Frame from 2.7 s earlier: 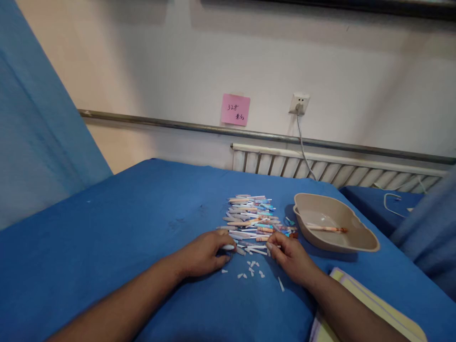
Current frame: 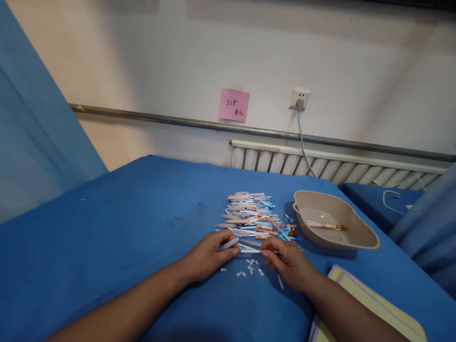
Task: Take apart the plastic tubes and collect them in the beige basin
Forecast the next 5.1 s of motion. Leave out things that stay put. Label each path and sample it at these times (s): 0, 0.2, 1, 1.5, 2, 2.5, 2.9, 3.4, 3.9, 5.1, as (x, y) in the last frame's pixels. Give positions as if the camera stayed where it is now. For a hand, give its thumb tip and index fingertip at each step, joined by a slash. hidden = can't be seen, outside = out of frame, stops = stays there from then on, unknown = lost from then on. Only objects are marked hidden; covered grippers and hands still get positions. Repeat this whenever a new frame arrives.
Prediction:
light blue pen grip tube: (229, 244) (231, 247) (217, 240) (227, 230) (229, 231) (244, 255) (251, 269) (243, 243) (239, 235) (223, 234)
thin white pen refill: (251, 251) (252, 257) (254, 250) (254, 250) (254, 249) (260, 254) (268, 263) (250, 235) (245, 225) (233, 214)
left hand: (240, 250)/(234, 255) (242, 250)/(234, 256) (226, 218)/(232, 225) (228, 222)/(227, 226) (231, 226)/(230, 227) (253, 260)/(253, 255) (257, 278)/(259, 285) (247, 252)/(249, 251) (245, 241)/(245, 239) (233, 227)/(235, 228)
right hand: (264, 252)/(263, 257) (259, 264)/(255, 267) (260, 258)/(259, 265) (260, 257)/(259, 264) (261, 256)/(259, 263) (265, 245)/(258, 244) (283, 242)/(254, 239) (301, 216)/(291, 218) (296, 238)/(296, 242) (266, 268)/(254, 254)

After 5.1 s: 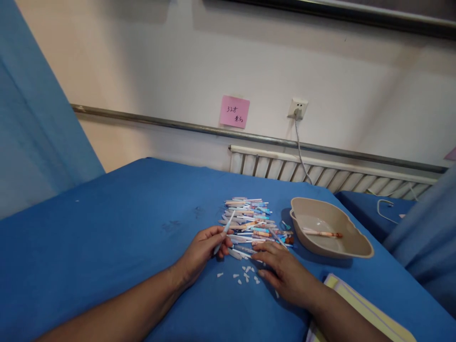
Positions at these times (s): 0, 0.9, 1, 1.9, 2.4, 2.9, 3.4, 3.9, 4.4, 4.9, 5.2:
light blue pen grip tube: (221, 240) (214, 228) (214, 229) (231, 239) (232, 237) (235, 241) (233, 248) (232, 255) (238, 259) (234, 253) (234, 253)
thin white pen refill: (231, 219) (220, 209) (221, 209) (242, 227) (242, 227) (245, 235) (249, 242) hidden hidden hidden hidden
orange patterned pen barrel: (260, 241) (260, 241) (260, 241) (256, 245) (259, 242) (264, 238) (264, 238) (257, 253) (257, 259) (261, 256) (261, 256)
left hand: (230, 233)/(233, 234) (219, 223)/(223, 222) (220, 224)/(223, 222) (237, 244)/(237, 246) (237, 243)/(239, 243) (240, 249)/(243, 246) (241, 252)/(247, 252) (241, 258)/(247, 262) (241, 250)/(234, 266) (242, 257)/(239, 246) (242, 257)/(236, 251)
right hand: (263, 275)/(251, 261) (275, 249)/(268, 246) (281, 244)/(275, 238) (264, 245)/(261, 245) (263, 243)/(262, 243) (270, 236)/(265, 241) (270, 235)/(265, 242) (258, 256)/(255, 257) (255, 263)/(250, 263) (256, 258)/(253, 261) (256, 257)/(253, 262)

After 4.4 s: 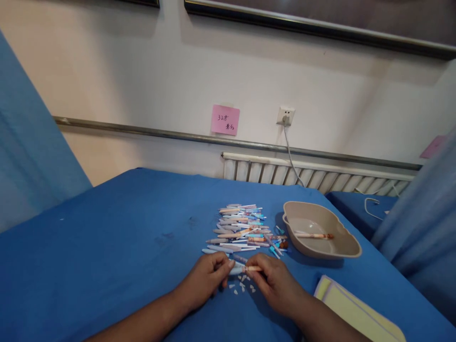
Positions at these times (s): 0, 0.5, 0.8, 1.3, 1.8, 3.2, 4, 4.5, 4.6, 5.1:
light blue pen grip tube: (234, 271) (231, 265) (231, 264) (230, 266) (237, 270) (229, 261) (232, 266) stops
orange patterned pen barrel: (253, 269) (256, 266) (256, 266) (256, 266) (253, 265) (242, 251) (245, 257) (247, 265) stops
small blue pen cap: hidden hidden hidden hidden hidden hidden (258, 252) (261, 261) stops
left hand: (237, 261)/(230, 278) (238, 268)/(235, 256) (238, 269)/(233, 262) (236, 270)/(233, 264) (242, 275)/(246, 272) (238, 261)/(235, 263) (240, 268)/(238, 268) (240, 272)/(239, 274) stops
right hand: (251, 273)/(247, 274) (252, 268)/(249, 271) (252, 267)/(250, 272) (253, 268)/(250, 271) (250, 269)/(250, 270) (289, 259)/(284, 253) (267, 257)/(260, 253) (265, 264)/(259, 267) (263, 263)/(260, 261) (260, 256)/(264, 263)

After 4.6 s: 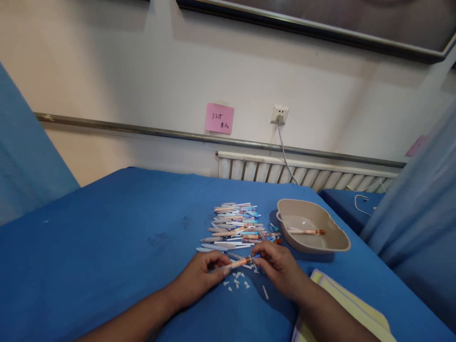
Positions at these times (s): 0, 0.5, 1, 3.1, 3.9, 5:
light blue pen grip tube: (226, 268) (227, 267) (226, 264) hidden hidden (297, 237)
orange patterned pen barrel: (241, 262) (241, 261) (239, 256) (317, 219) (315, 226) (311, 236)
small blue pen cap: (256, 257) (254, 258) (252, 250) (333, 218) (326, 226) (321, 236)
left hand: (234, 271)/(233, 273) (233, 269)/(233, 273) (233, 266)/(233, 268) (311, 221)/(306, 220) (317, 227)/(306, 226) (217, 242)/(216, 249)
right hand: (256, 260)/(253, 259) (253, 254)/(257, 260) (258, 250)/(254, 247) unknown

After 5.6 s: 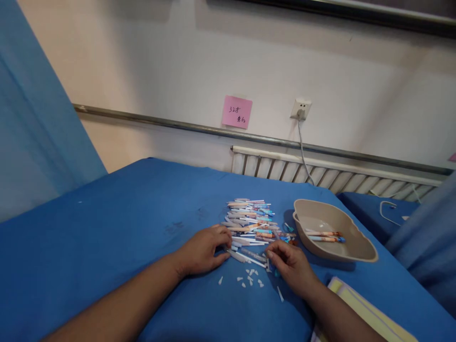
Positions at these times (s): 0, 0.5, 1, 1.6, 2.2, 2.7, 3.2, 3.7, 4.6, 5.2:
pale pink pen grip tube: (238, 256) (241, 258) (237, 231) (240, 241) (241, 239) (243, 240) (244, 239) (244, 245) (245, 253) (253, 265)
thin white pen refill: (254, 261) (254, 261) (252, 260) (249, 259) (262, 250) (271, 242) (272, 238) (262, 247) (260, 257) (265, 261)
right hand: (270, 253)/(268, 258) (275, 244)/(273, 249) (265, 266)/(260, 267) (266, 266)/(261, 269) (275, 243)/(275, 249) (285, 235)/(284, 242) (288, 234)/(285, 241) (272, 246)/(270, 251) (269, 257)/(265, 260) (273, 256)/(266, 256)

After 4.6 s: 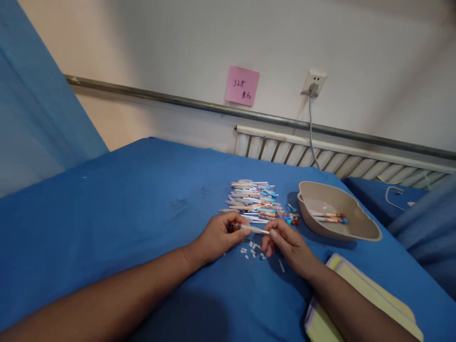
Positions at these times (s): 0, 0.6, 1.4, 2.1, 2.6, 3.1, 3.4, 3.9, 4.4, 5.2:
pale pink pen grip tube: (247, 228) (255, 239) (247, 222) (234, 202) (238, 210) (241, 214) (244, 222) (245, 223) (245, 229) (249, 231)
thin white pen refill: (262, 232) (267, 235) (256, 212) (239, 187) (246, 194) (249, 201) (258, 218) (261, 219) (259, 228) hidden
lilac patterned pen barrel: (260, 228) (260, 228) (260, 228) (260, 228) (260, 228) (272, 230) (291, 212) (289, 216) (277, 227) (271, 229)
left hand: (252, 232)/(248, 232) (257, 245)/(259, 248) (251, 228)/(247, 226) (239, 208)/(238, 207) (241, 212)/(244, 214) (246, 217)/(245, 219) (249, 228)/(250, 225) (248, 230)/(251, 228) (250, 233)/(254, 234) (253, 228)/(252, 231)
right hand: (271, 231)/(266, 234) (275, 231)/(267, 231) (277, 248)/(276, 243) (278, 230)/(279, 233) (267, 248)/(256, 238) (274, 233)/(270, 231) (289, 214)/(284, 215) (289, 214)/(285, 217) (274, 229)/(270, 228) (272, 233)/(268, 231)

